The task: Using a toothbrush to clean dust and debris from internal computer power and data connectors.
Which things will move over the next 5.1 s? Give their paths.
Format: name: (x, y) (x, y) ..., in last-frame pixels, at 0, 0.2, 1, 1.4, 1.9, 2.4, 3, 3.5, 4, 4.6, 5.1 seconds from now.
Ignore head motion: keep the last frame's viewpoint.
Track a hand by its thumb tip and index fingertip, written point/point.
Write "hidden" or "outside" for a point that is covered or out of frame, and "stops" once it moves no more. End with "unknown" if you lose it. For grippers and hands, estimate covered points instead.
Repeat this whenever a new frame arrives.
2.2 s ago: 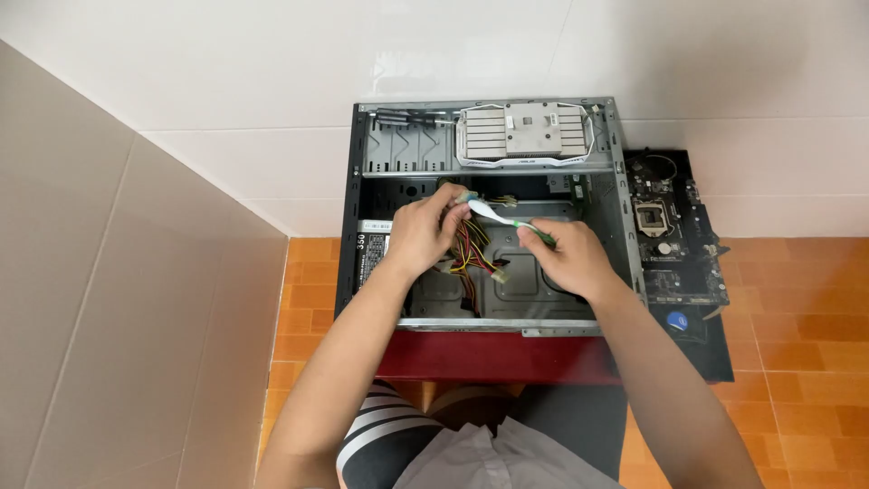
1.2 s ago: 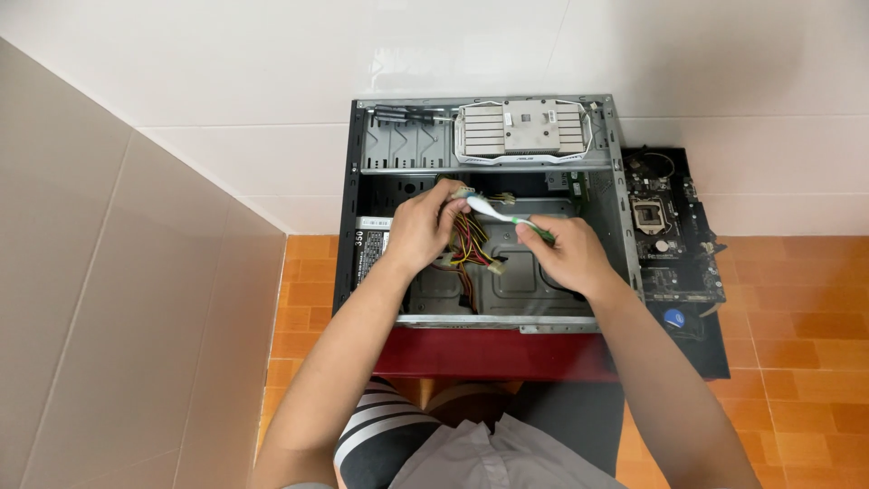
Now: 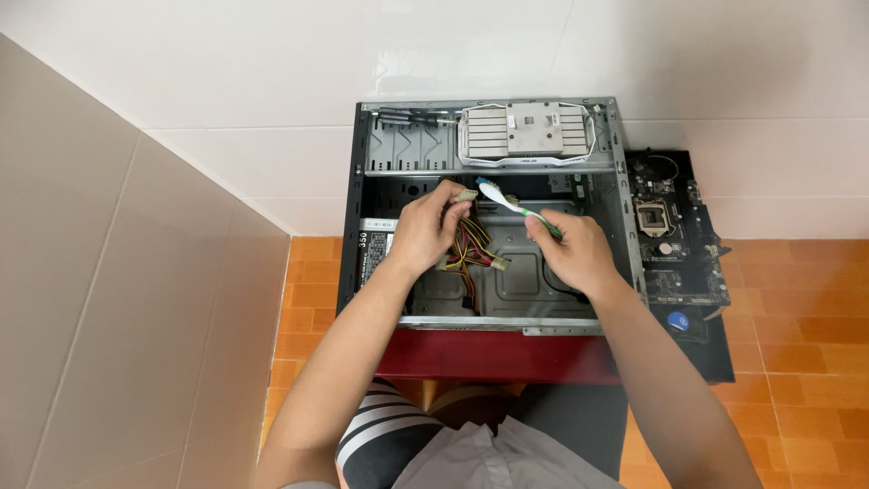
green and white toothbrush: (519, 209) (516, 212) (510, 225) (540, 205) (537, 196) (518, 212) (519, 212) (511, 218) (511, 220) (514, 217) (523, 208)
left hand: (467, 203)/(467, 205) (470, 206)/(468, 206) (494, 245)/(491, 241) (490, 246)/(480, 248) (478, 212)/(473, 224) (466, 205)/(466, 207) (465, 206)/(467, 202) (467, 208)/(466, 206) (467, 209)/(467, 210) (464, 207)/(468, 204) (461, 205)/(465, 200)
right hand: (529, 218)/(558, 255) (528, 221)/(555, 256) (518, 244)/(514, 239) (527, 226)/(527, 220) (536, 212)/(537, 212) (528, 224)/(541, 248) (528, 223)/(537, 250) (526, 227)/(534, 254) (525, 226)/(530, 252) (523, 231)/(530, 252) (529, 221)/(539, 245)

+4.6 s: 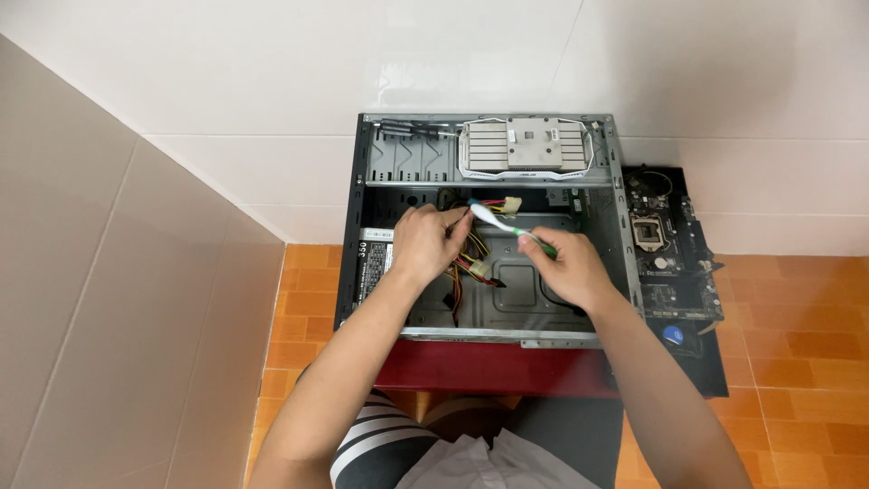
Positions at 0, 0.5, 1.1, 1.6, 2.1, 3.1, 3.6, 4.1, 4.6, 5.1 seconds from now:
left hand: (464, 219)/(467, 216) (461, 217)/(465, 212) (464, 217)/(464, 215) (458, 219)/(467, 200) (463, 224)/(459, 223) (467, 214)/(464, 215) (472, 215)/(466, 215) (466, 213)/(461, 236) (470, 215)/(459, 246) (477, 228)/(469, 221)

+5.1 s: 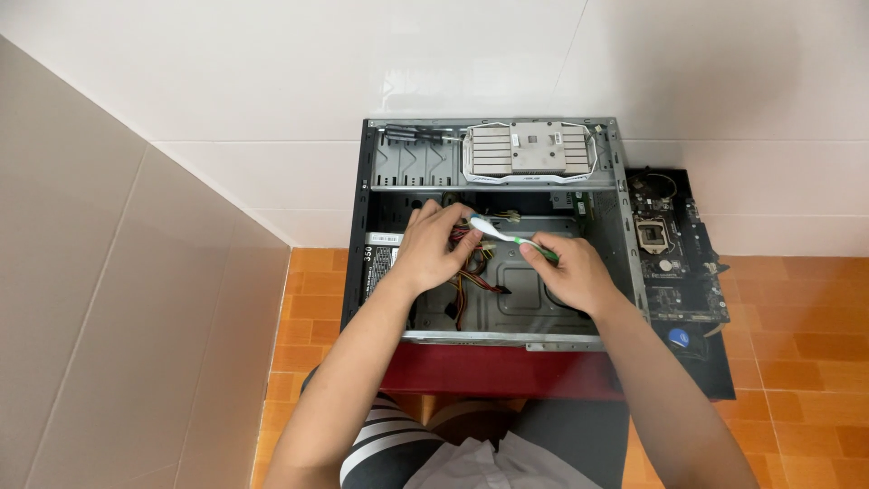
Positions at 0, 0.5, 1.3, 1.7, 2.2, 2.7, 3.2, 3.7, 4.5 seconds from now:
left hand: (480, 233)/(471, 226) (475, 237)/(464, 223) (481, 234)/(470, 235) (480, 232)/(475, 233) (477, 230)/(471, 232) (479, 233)/(473, 230) (491, 244)/(473, 241) (488, 244)/(482, 242) (490, 259)/(482, 256)

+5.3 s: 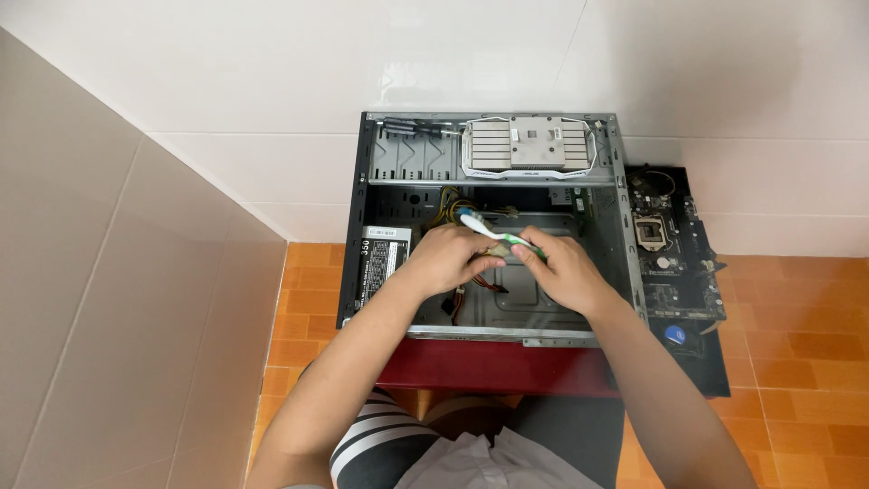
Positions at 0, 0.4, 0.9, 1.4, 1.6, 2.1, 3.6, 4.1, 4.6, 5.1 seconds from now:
green and white toothbrush: (502, 236) (499, 244) (557, 201) (600, 186) (603, 185) (569, 195) (514, 233) (515, 233) (517, 228) (520, 224)
bundle of multicolored power cables with connectors: (475, 261) (476, 263) (489, 246) (489, 251) (489, 250) (499, 245) (467, 256) (466, 255) (468, 251) (468, 249)
left hand: (497, 263)/(491, 253) (498, 269)/(494, 252) (487, 254)/(479, 209) (474, 297)/(464, 262) (467, 288)/(463, 260) (486, 250)/(492, 244) (475, 226)/(471, 224) (472, 221)/(470, 222) (469, 217)/(470, 219) (468, 215)/(470, 214)
right hand: (518, 248)/(526, 262) (510, 257)/(519, 267) (552, 216)/(557, 237) (595, 198)/(581, 217) (597, 199)/(583, 217) (571, 212)/(571, 238) (522, 241)/(550, 274) (524, 240)/(553, 274) (527, 238)/(556, 272) (529, 232)/(556, 268)

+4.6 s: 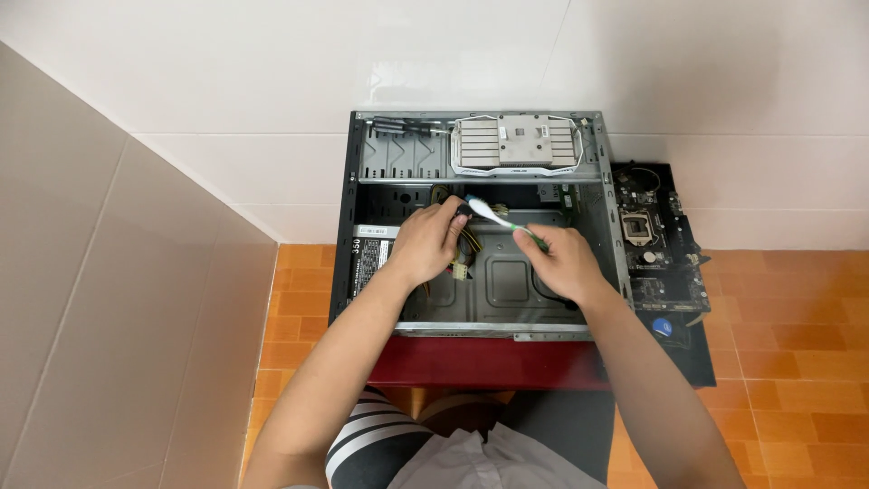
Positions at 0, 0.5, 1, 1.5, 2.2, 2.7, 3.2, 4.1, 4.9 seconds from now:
green and white toothbrush: (508, 224) (510, 220) (504, 225) (502, 228) (506, 229) (509, 226) (504, 228) (496, 237) (528, 205)
bundle of multicolored power cables with connectors: (460, 247) (460, 245) (459, 245) (460, 244) (460, 247) (462, 248) (462, 247) (472, 273) (477, 251)
left hand: (461, 214)/(462, 216) (459, 212)/(461, 211) (459, 212)/(460, 216) (460, 217)/(462, 214) (463, 224)/(463, 223) (463, 221)/(467, 217) (462, 226)/(464, 211) (493, 266)/(501, 243) (478, 234)/(473, 254)
right hand: (517, 234)/(546, 266) (519, 227)/(546, 262) (516, 231)/(544, 263) (514, 235)/(543, 267) (517, 233)/(547, 268) (520, 234)/(547, 267) (516, 237)/(545, 266) (498, 255)/(525, 272) (521, 223)/(529, 242)

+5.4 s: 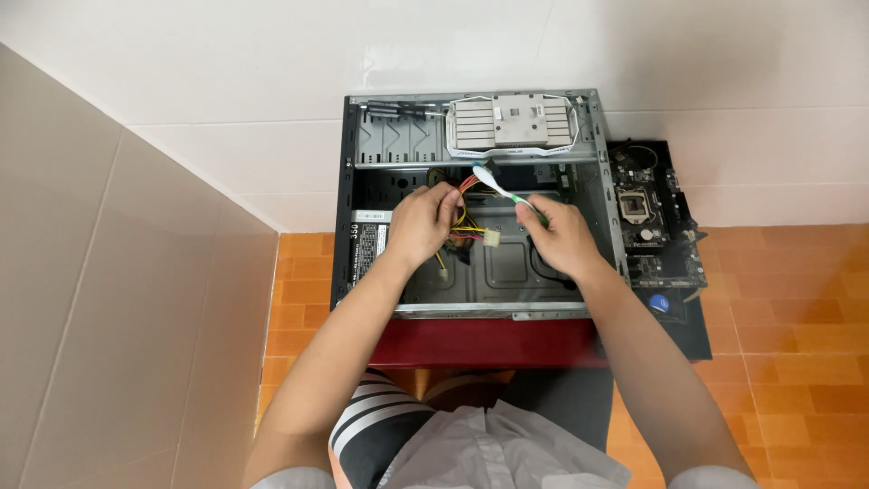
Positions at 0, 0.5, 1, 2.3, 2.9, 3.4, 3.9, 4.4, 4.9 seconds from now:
green and white toothbrush: (512, 196) (513, 194) (509, 198) (506, 201) (503, 207) (512, 198) (510, 197) (506, 199) (490, 214)
left hand: (456, 191)/(457, 212) (457, 191)/(457, 209) (455, 187)/(453, 206) (457, 193)/(458, 202) (456, 194)/(459, 201) (459, 192)/(461, 201) (459, 193)/(461, 200) (459, 195)/(465, 185) (477, 190)/(456, 219)
right hand: (519, 207)/(531, 233) (521, 207)/(532, 233) (518, 210)/(532, 235) (514, 211)/(524, 237) (511, 220)/(523, 240) (521, 211)/(530, 236) (519, 212)/(524, 231) (520, 210)/(529, 236) (508, 225)/(519, 247)

